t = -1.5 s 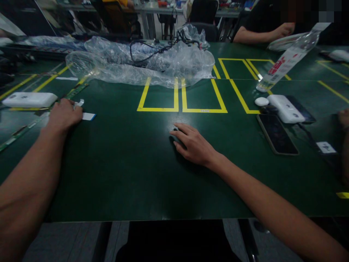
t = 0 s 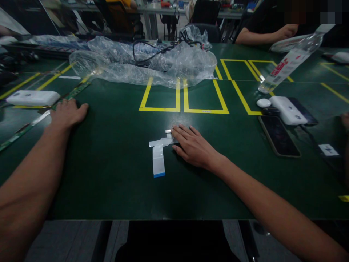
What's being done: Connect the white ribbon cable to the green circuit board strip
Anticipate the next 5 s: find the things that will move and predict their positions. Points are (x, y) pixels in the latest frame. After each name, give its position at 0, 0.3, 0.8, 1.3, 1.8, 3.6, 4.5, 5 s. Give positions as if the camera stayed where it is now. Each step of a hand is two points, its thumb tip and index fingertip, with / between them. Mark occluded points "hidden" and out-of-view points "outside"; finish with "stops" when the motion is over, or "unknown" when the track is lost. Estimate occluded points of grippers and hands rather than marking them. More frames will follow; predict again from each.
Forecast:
green circuit board strip: (52, 109) (92, 108) (153, 122) (146, 122) hidden (46, 114) stops
white ribbon cable with blue tip: (160, 149) (159, 149) (160, 148) (156, 144) hidden (110, 111) (161, 142) (161, 147)
left hand: (94, 103)/(77, 101) (124, 110)/(116, 103) (169, 147)/(172, 130) (163, 141)/(168, 128) unknown

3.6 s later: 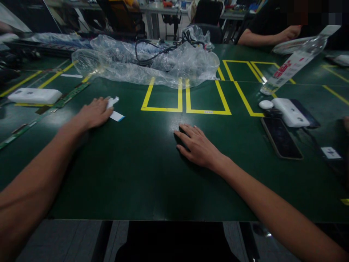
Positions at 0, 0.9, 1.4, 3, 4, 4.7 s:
green circuit board strip: (50, 112) (50, 112) (50, 112) (59, 112) (147, 125) (150, 125)
white ribbon cable with blue tip: (112, 110) (163, 143) (164, 147) (163, 144) (160, 149) (159, 146)
left hand: (116, 105)/(113, 99) (163, 142)/(171, 127) (164, 145)/(173, 131) (117, 117)/(117, 110) (172, 149)/(176, 130) (168, 143)/(173, 130)
right hand: (178, 146)/(174, 131) (177, 146)/(173, 131) (178, 145)/(173, 131) (176, 151)/(175, 131) (174, 153)/(171, 132) (174, 147)/(171, 130)

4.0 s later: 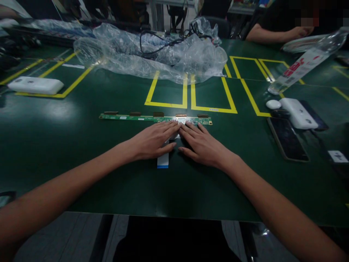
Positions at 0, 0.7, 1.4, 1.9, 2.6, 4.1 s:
green circuit board strip: (155, 119) (158, 119) (92, 104) (57, 104) (57, 104) (153, 120)
white ribbon cable with blue tip: (165, 145) (163, 143) (123, 104) (118, 104) (163, 140) (164, 143)
left hand: (176, 145)/(181, 126) (173, 140)/(179, 126) (125, 101)/(118, 95) (125, 100)/(118, 97) (152, 116)/(153, 105) (173, 146)/(180, 128)
right hand: (178, 150)/(176, 128) (179, 144)/(176, 126) (183, 141)/(180, 118) (184, 142)/(181, 120) (181, 145)/(176, 128) (181, 146)/(177, 128)

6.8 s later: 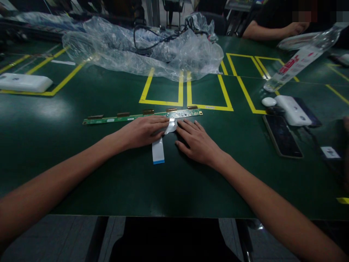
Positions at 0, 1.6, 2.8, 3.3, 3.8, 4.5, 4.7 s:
green circuit board strip: (143, 116) (41, 102) (41, 102) (41, 102) (43, 105) (154, 117) (153, 117)
white ribbon cable with blue tip: (159, 139) (127, 109) (159, 139) stops
left hand: (163, 133)/(173, 126) (129, 105)/(135, 99) (160, 131)/(169, 123) (123, 101)/(121, 91) (100, 95)/(102, 94) (164, 137)/(173, 124) (163, 137)/(172, 122)
right hand: (176, 143)/(174, 126) (181, 138)/(178, 119) (175, 144)/(173, 125) stops

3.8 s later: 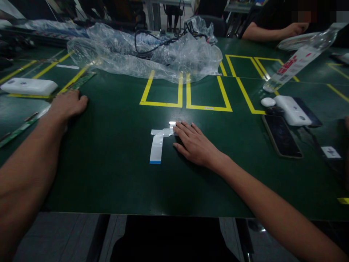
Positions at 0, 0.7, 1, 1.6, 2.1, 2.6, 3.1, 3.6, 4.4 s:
green circuit board strip: (50, 108) (151, 117) (151, 118) (154, 120) (108, 107) (54, 104) (54, 104) (54, 104) (59, 106)
white ribbon cable with blue tip: (159, 139) (163, 139) (161, 139) (160, 142) (133, 113) (144, 127) (159, 143) stops
left hand: (103, 98)/(104, 97) (163, 137)/(172, 124) (163, 137)/(172, 123) (163, 140)/(173, 126) (132, 109)/(134, 102) unknown

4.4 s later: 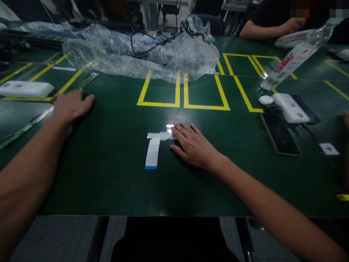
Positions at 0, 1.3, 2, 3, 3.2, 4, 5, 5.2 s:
green circuit board strip: (52, 108) (87, 106) (50, 103) (51, 104) (64, 105) (152, 115) stops
white ribbon cable with blue tip: (155, 143) (119, 107) (148, 127) (155, 141) stops
left hand: (123, 111)/(126, 99) (121, 103)/(118, 98) (153, 128)/(157, 114) (96, 99)/(86, 97) unknown

